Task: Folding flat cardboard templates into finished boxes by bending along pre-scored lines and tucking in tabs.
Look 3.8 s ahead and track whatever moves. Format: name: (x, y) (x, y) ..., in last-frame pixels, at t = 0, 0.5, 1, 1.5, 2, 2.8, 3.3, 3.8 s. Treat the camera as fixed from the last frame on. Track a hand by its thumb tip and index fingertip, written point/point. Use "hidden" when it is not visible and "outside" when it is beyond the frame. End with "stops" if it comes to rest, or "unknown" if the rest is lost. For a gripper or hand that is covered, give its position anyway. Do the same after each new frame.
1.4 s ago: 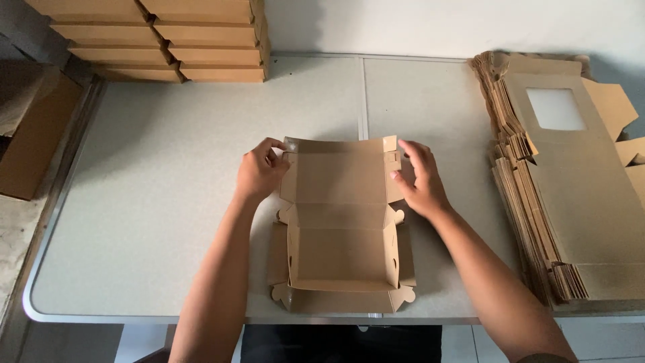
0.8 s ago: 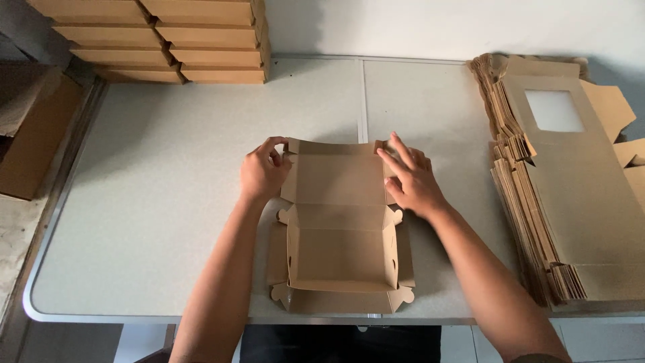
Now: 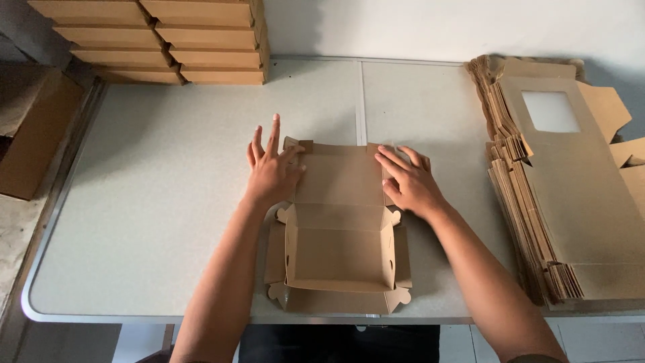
left hand: (302, 170)/(303, 151) (309, 167)/(303, 147) (310, 169)/(305, 146) (308, 169)/(302, 147) (306, 165)/(299, 143) (282, 159)/(280, 166) (283, 157)/(283, 164) (288, 161)/(287, 162)
right hand: (387, 183)/(376, 158) (386, 183)/(378, 157) (384, 181)/(377, 155) (380, 183)/(378, 153) (380, 184)/(382, 146) (392, 177)/(390, 163) (392, 173)/(391, 158) (388, 175)/(389, 154)

